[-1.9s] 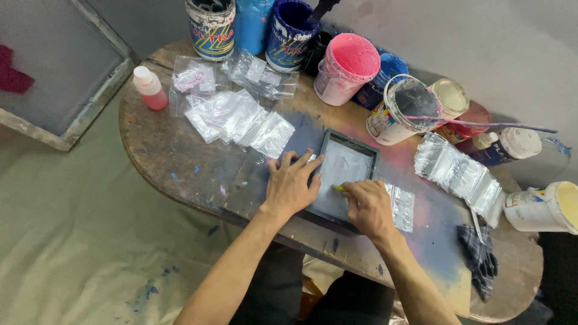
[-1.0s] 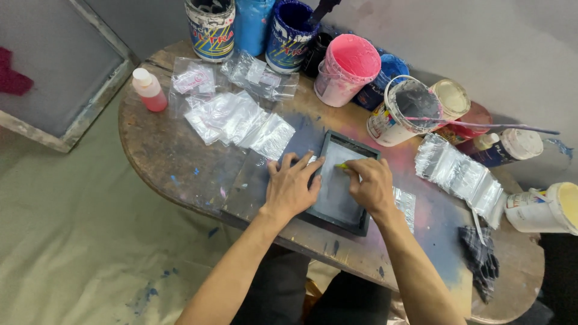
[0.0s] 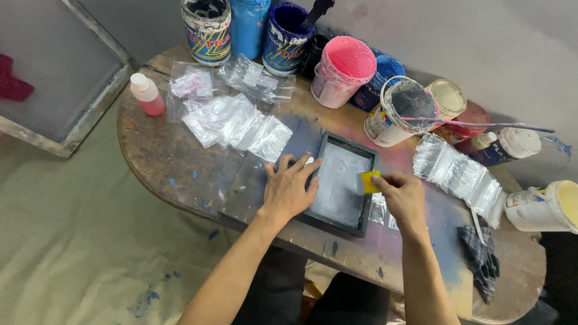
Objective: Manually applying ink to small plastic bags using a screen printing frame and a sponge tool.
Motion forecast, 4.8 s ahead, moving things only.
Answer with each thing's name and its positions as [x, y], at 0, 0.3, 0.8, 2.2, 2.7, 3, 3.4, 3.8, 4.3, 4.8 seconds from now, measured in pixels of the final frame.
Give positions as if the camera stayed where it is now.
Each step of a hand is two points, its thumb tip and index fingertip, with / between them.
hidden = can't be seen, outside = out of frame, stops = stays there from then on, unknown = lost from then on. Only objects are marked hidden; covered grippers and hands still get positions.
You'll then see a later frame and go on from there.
yellow sponge squeegee: [368, 182] [370, 185] [370, 192] [431, 205] stops
left hand: [314, 178]/[320, 162] [314, 179]/[320, 162] [315, 179]/[320, 162] [321, 166]/[314, 166] [321, 164]/[315, 167] [321, 165]/[316, 166] [318, 165]/[315, 167] [319, 161]/[315, 164] stops
right hand: [373, 178]/[376, 178] [374, 183]/[378, 184] [372, 184]/[373, 186] [382, 217]/[389, 180] [375, 215]/[377, 196] [373, 215]/[376, 198] [373, 213]/[379, 194] stops

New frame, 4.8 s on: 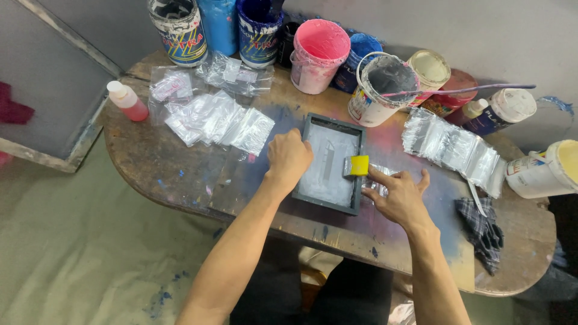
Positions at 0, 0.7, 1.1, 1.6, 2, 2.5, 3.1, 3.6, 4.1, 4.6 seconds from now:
small black screen printing frame: [329, 163] [327, 162] [315, 150] [297, 159] [305, 167] stops
left hand: [303, 145]/[297, 144] [300, 145]/[294, 143] [285, 134]/[278, 135] [265, 141]/[259, 140] [276, 148]/[270, 147] [282, 148]/[275, 147] stops
right hand: [364, 192]/[369, 171] [364, 192]/[368, 168] [370, 191]/[372, 166] [379, 192]/[381, 170] [378, 195]/[381, 173] [377, 195]/[381, 173] stops

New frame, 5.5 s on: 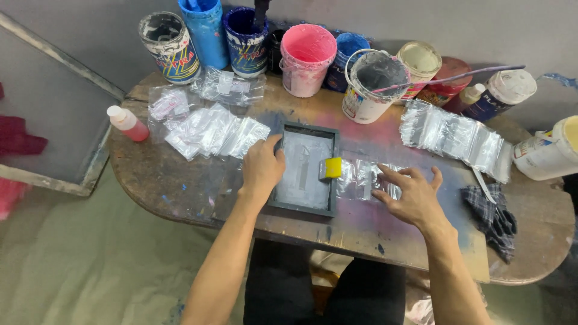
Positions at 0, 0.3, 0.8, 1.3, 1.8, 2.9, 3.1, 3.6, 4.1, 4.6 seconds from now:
yellow sponge squeegee: [331, 168] [331, 168] [331, 168] [331, 168] [331, 168] [311, 159] [294, 149] [279, 157] [278, 161] [275, 174]
right hand: [375, 193]/[379, 167] [376, 194]/[380, 168] [375, 194]/[379, 168] [376, 194]/[380, 167] [376, 194]/[380, 167] [322, 160]/[329, 158] [312, 150]/[313, 148] [303, 162]/[306, 165] [310, 166]/[309, 167] [302, 178]/[300, 182]

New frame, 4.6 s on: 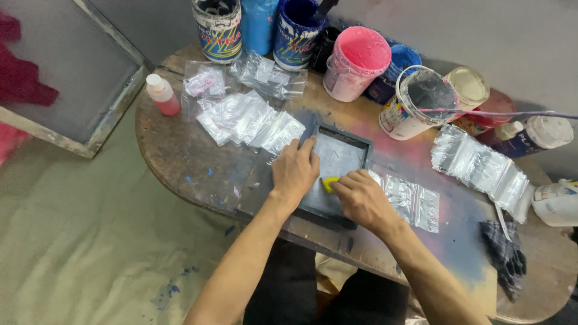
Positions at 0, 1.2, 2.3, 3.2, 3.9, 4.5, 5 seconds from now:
yellow sponge squeegee: [331, 183] [336, 161] [330, 200] [333, 205] [330, 171] [332, 191] [338, 164]
right hand: [335, 187]/[331, 190] [340, 164]/[341, 166] [341, 202]/[336, 206] [341, 205]/[340, 216] [335, 174]/[336, 179] [333, 186]/[334, 183] [340, 159]/[342, 155]

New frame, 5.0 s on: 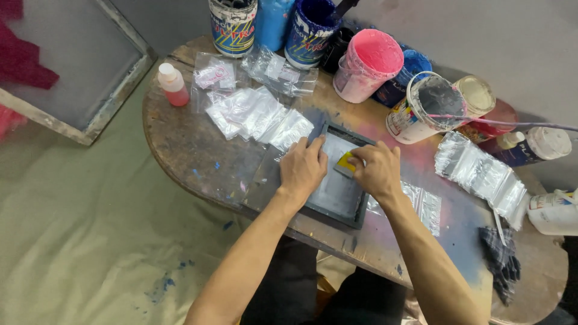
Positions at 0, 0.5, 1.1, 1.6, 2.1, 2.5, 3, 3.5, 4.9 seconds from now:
yellow sponge squeegee: [346, 163] [342, 170] [336, 182] [345, 154] [334, 200] [336, 179] [343, 189] [348, 172] [355, 156]
right hand: [349, 159]/[351, 155] [344, 175]/[343, 180] [337, 188]/[337, 194] [348, 156]/[351, 157] [342, 200]/[341, 207] [345, 177]/[342, 185] [357, 187]/[349, 192] [363, 170]/[353, 175] [356, 160]/[362, 160]

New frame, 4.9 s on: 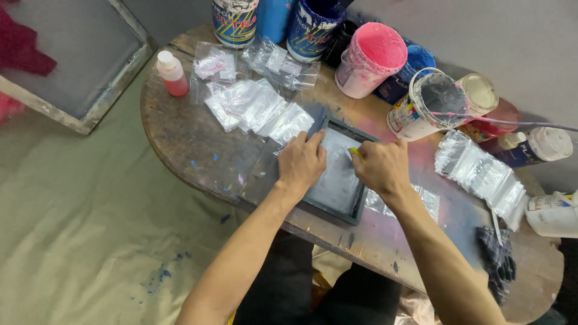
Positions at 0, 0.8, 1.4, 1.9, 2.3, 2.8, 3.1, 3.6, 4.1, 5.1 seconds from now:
yellow sponge squeegee: [354, 152] [334, 160] [326, 169] [325, 173] [350, 145] [325, 179] [338, 180] [334, 160] [344, 167] [358, 182]
right hand: [356, 156]/[362, 155] [331, 167]/[336, 164] [320, 172]/[328, 172] [319, 179]/[327, 178] [357, 148]/[356, 143] [334, 181]/[327, 186] [344, 181]/[342, 182] [345, 162]/[340, 164] [350, 168]/[350, 167] [361, 182]/[365, 179]

